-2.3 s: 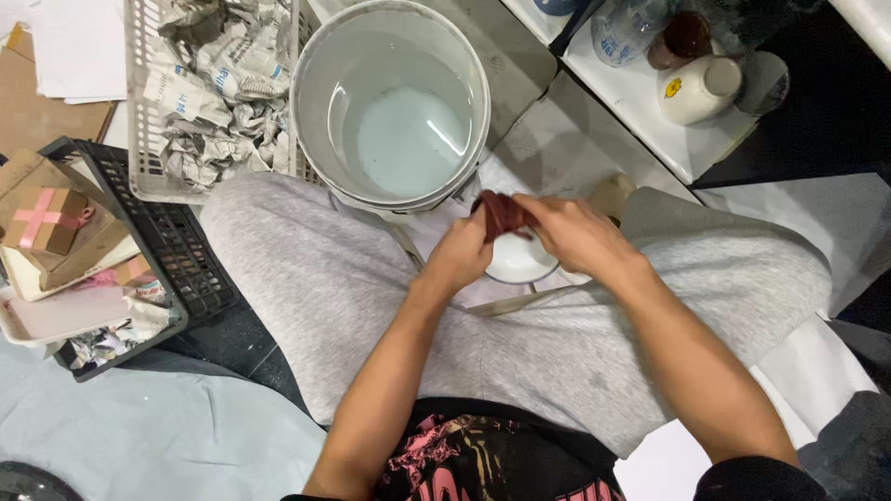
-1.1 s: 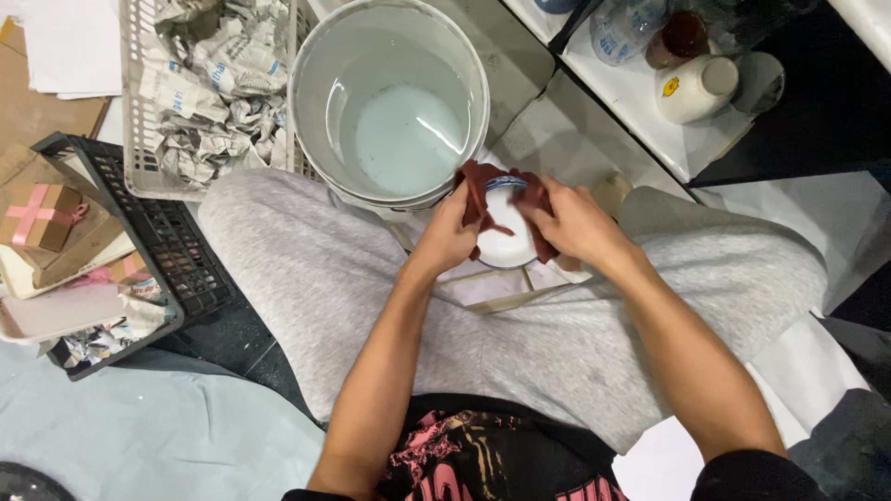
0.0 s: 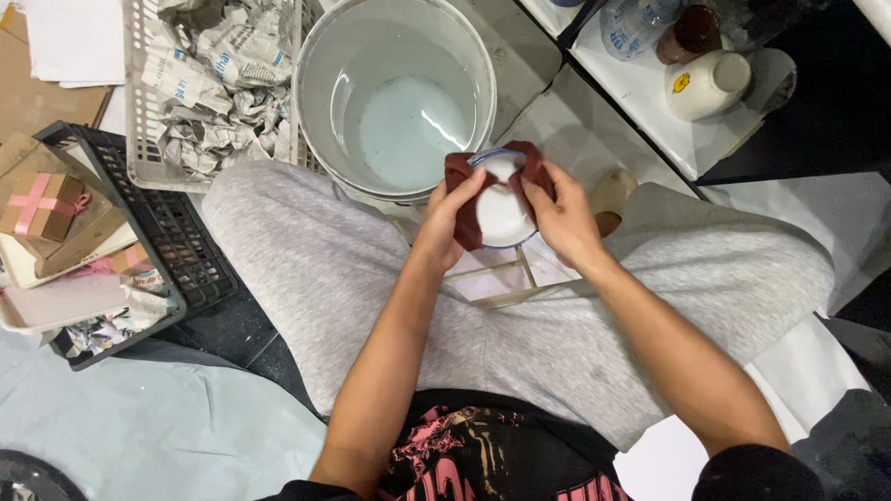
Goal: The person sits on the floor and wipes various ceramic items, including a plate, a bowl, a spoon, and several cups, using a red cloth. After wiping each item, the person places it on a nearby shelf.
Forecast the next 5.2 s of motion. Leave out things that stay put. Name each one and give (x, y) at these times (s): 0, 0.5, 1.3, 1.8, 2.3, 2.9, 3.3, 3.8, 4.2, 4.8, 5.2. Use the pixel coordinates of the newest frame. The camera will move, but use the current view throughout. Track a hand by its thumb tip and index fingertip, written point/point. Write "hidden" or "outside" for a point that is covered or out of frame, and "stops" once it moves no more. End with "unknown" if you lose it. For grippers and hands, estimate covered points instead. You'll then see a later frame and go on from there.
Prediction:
dark red cloth: (480, 188) (503, 182) (578, 165) (589, 165) (490, 178) (522, 199) (534, 202) (528, 214) (532, 203) (531, 201) (542, 208)
blue and white ceramic bowl: (501, 199) (516, 192) (519, 221) (497, 197) (497, 191) (495, 194) (506, 211) (505, 209) (503, 210) (500, 204) (513, 211)
left hand: (471, 172)/(485, 166) (444, 163)/(476, 152) (478, 168)/(531, 160) (453, 160)/(504, 136) (452, 162)/(493, 140) (450, 166)/(496, 150) (468, 178)/(517, 182) (477, 177)/(515, 172) (473, 177)/(511, 171) (466, 169)/(507, 173) (474, 174)/(516, 176)
right hand: (526, 181)/(522, 161) (552, 162)/(534, 158) (614, 129)/(580, 150) (673, 123)/(631, 125) (483, 259)/(487, 191) (483, 254)/(495, 234) (492, 261)/(478, 204) (483, 263)/(503, 251) (478, 264)/(474, 203) (452, 269)/(467, 192) (458, 254)/(478, 192)

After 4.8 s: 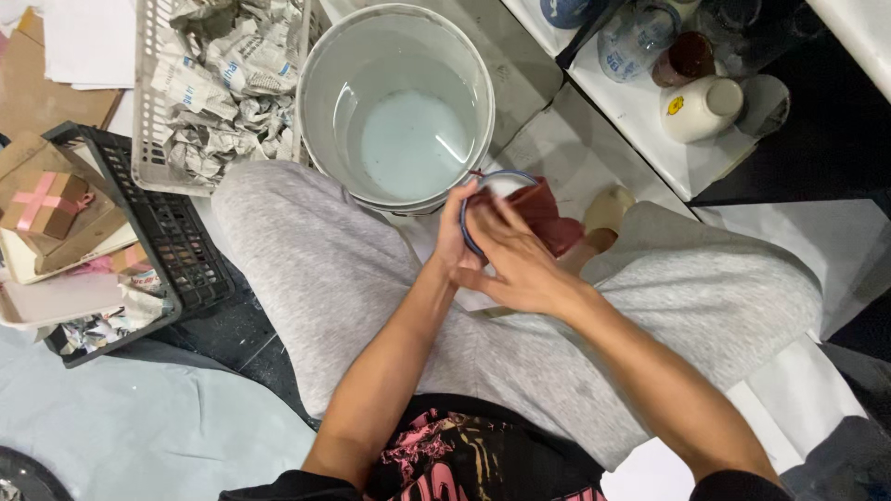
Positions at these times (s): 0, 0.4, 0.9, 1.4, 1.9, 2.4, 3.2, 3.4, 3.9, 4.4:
dark red cloth: (532, 213) (543, 220) (543, 199) (538, 191) (607, 223) (661, 347) (676, 393) (688, 400) (698, 410) (719, 427)
blue and white ceramic bowl: (503, 216) (515, 223) (491, 211) (498, 225) (542, 240) (708, 422) outside outside outside outside
left hand: (469, 182)/(509, 186) (477, 186)/(518, 190) (448, 183)/(492, 179) (460, 194)/(480, 193) (489, 184)/(512, 188) (596, 353)/(591, 355) (682, 421)/(682, 391) (695, 432)/(692, 407) (705, 437)/(698, 404) (725, 448)/(721, 425)
right hand: (454, 278)/(470, 204) (460, 264)/(481, 205) (534, 208)/(544, 181) (540, 176)/(543, 156) (604, 270)/(617, 195) (765, 403)/(768, 335) outside outside outside outside

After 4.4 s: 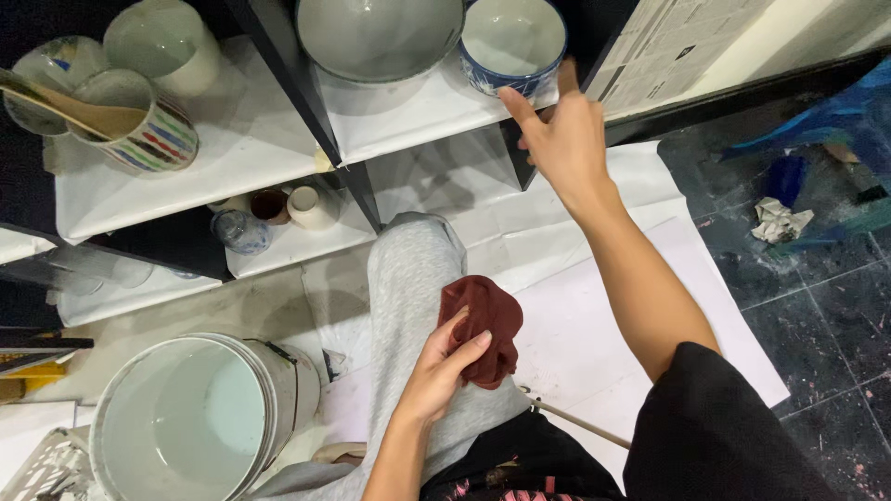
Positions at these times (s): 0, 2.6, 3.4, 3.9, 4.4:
dark red cloth: (482, 323) outside outside outside (254, 427)
cream spoon with green-tipped handle: (79, 113) hidden (168, 421) (213, 431) (211, 423)
left hand: (486, 337)/(494, 311) (200, 483)/(154, 473) outside outside/(158, 476) (229, 430)/(231, 415)
right hand: (505, 97)/(555, 67) (133, 59)/(148, 49) (145, 430)/(146, 426) (241, 431)/(250, 417) (270, 447)/(274, 430)

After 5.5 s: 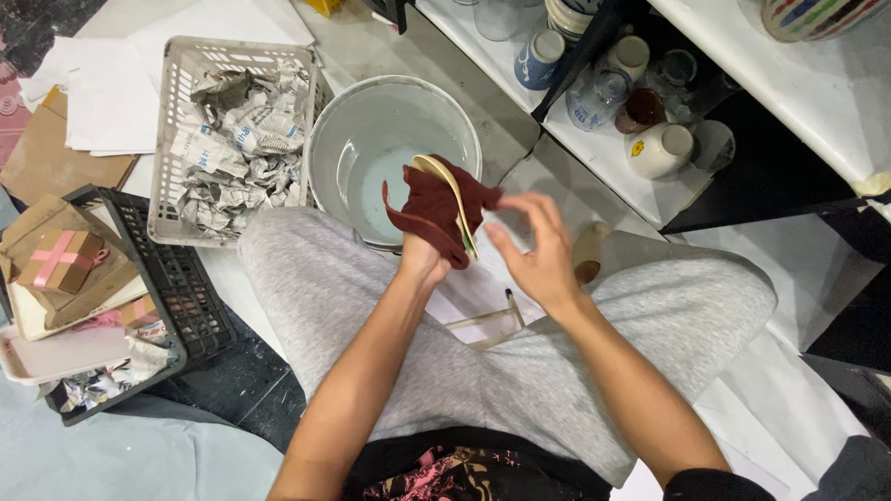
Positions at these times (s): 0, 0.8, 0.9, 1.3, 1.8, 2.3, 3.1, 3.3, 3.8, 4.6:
dark red cloth: (439, 212) (474, 223) (474, 226) (462, 219) (411, 182) (482, 265) (490, 259) (485, 256) (488, 239) (479, 256)
cream spoon with green-tipped handle: (452, 195) (474, 164) (475, 159) (459, 165) (461, 202) (537, 246) (482, 277) (463, 280) (479, 277) (477, 298)
left hand: (440, 188)/(451, 177) (479, 206)/(492, 194) (478, 206)/(494, 201) (467, 201)/(475, 196) (426, 175)/(423, 163) (510, 275)/(509, 272) (494, 231)/(505, 222) (473, 214)/(491, 210) (484, 214)/(494, 202) (491, 218)/(514, 227)
right hand: (489, 230)/(504, 203) (493, 233)/(494, 228) (492, 235)/(493, 230) (484, 239)/(479, 239) (496, 246)/(494, 244) (575, 193)/(581, 214) (514, 211)/(513, 222) (507, 242)/(503, 240) (515, 230)/(530, 228) (506, 235)/(505, 224)

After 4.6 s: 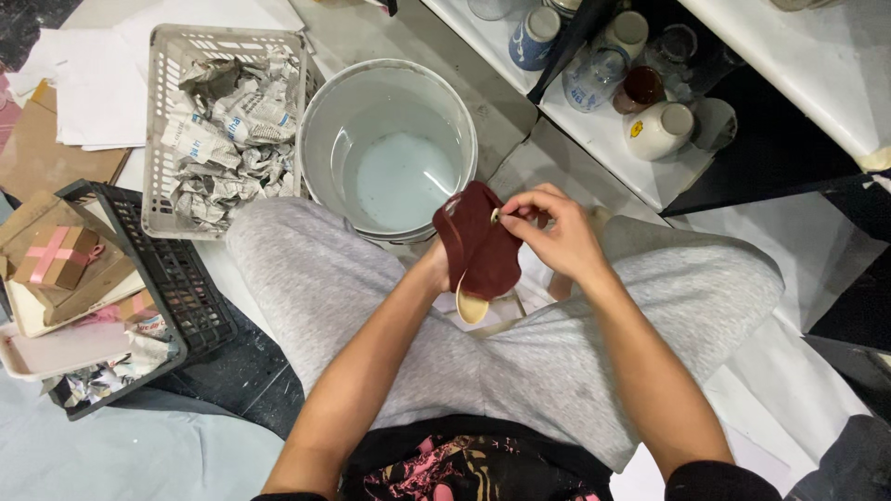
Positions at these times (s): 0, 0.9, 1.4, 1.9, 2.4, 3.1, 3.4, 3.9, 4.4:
dark red cloth: (479, 244) (483, 233) (429, 199) (446, 195) (680, 286) (814, 402) (792, 417) (817, 405) (712, 314)
cream spoon with green-tipped handle: (476, 285) (503, 231) (484, 198) (465, 195) (873, 266) outside outside outside outside
left hand: (490, 204)/(514, 213) (499, 210)/(515, 206) (440, 177)/(447, 170) (431, 167)/(450, 153) (650, 226)/(710, 240) (831, 381)/(845, 388) (831, 422)/(833, 417) (859, 403)/(849, 389) (802, 316)/(773, 303)
right hand: (505, 221)/(504, 210) (543, 193)/(548, 187) (513, 216)/(523, 217) (472, 238)/(483, 240) (879, 351)/(879, 359) outside outside outside outside

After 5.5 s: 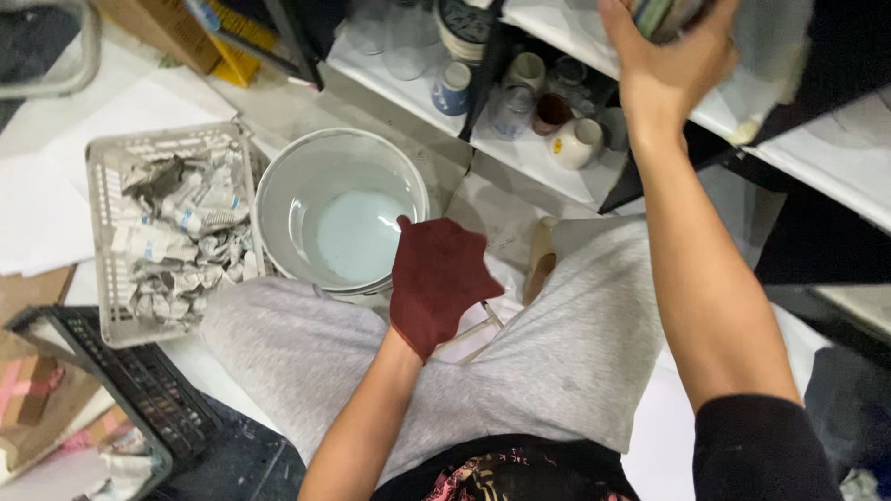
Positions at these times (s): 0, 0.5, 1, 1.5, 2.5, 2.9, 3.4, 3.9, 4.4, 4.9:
dark red cloth: (439, 281) (339, 296) (462, 311) (448, 307) (391, 291) (416, 270) (390, 282) (382, 287) (393, 285) (392, 280)
multicolor striped ceramic cup: (668, 14) (417, 199) (368, 168) (383, 172) (403, 250) (409, 248) (398, 245) (399, 254) (415, 253) (420, 254)
left hand: (490, 289)/(467, 269) (396, 236)/(383, 205) (471, 265)/(467, 277) (451, 257)/(462, 259) (428, 266)/(396, 236) (443, 267)/(402, 220) (377, 240)/(410, 231) (348, 241)/(395, 227) (368, 228)/(411, 220) (391, 242)/(409, 222)
right hand: (603, 15)/outside (396, 239)/(397, 166) (376, 179)/(321, 157) (384, 212)/(341, 152) (462, 273)/(446, 227) (494, 204)/(480, 216) (437, 284)/(432, 227) (420, 290)/(425, 244) (420, 285)/(411, 264) (431, 263)/(417, 227)

